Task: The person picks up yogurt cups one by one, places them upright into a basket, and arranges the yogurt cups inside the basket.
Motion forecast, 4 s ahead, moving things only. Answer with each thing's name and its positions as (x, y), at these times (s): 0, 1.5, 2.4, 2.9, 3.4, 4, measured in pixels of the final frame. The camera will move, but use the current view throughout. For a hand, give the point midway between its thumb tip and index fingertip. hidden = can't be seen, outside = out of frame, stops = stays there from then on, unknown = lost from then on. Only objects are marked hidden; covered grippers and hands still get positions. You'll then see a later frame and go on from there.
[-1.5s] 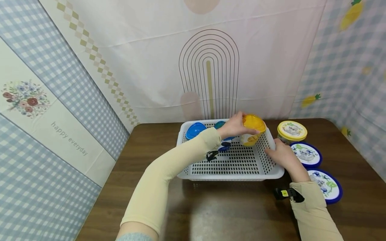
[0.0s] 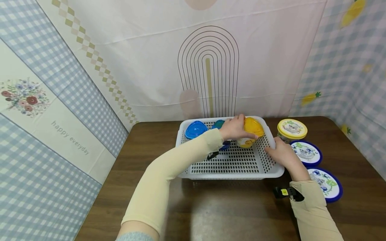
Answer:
left hand: (252, 128) (248, 129) (247, 130) (244, 112) (216, 86) (203, 110)
right hand: (269, 145) (270, 143) (270, 146) (270, 149) (270, 145) (312, 151)

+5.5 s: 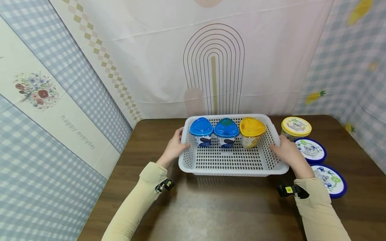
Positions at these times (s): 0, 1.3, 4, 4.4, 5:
round yogurt cup with yellow-rimmed lid: (295, 129) (295, 129) hidden hidden (294, 118)
right hand: (275, 142) (291, 129) unknown

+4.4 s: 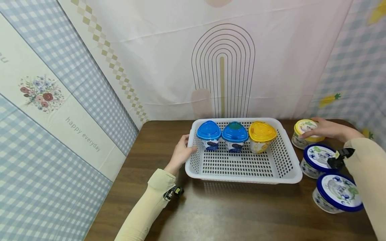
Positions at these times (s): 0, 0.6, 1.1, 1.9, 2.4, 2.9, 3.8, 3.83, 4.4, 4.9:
round yogurt cup with yellow-rimmed lid: hidden (307, 122) (294, 114) (240, 123) (218, 143) (208, 153) (204, 157) (204, 157) (202, 158) (201, 157)
left hand: (196, 141) (197, 144) (197, 144) (189, 142) (186, 145) (188, 145) stops

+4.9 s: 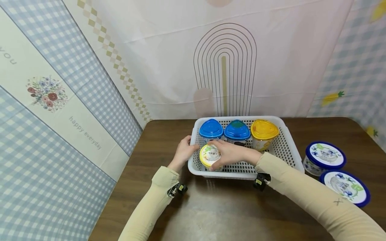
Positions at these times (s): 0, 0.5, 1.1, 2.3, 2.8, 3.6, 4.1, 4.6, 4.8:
left hand: (200, 143) (199, 142) (199, 142) (198, 145) (196, 148) stops
right hand: (209, 155) (208, 154) (207, 154) (217, 153) (226, 150) (276, 153) (324, 163) (340, 172) (339, 175)

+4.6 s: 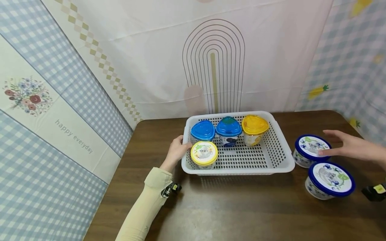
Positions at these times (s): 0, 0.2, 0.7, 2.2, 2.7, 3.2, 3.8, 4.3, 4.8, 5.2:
round yogurt cup with blue-rimmed lid: (311, 151) (311, 151) (312, 151) (310, 149) (320, 144) (332, 129) (287, 119) (251, 131) (238, 146) (232, 152)
right hand: (323, 141) (323, 144) (321, 146) (315, 143) (328, 140) (340, 124) (292, 115) (254, 127) (240, 142) (234, 149)

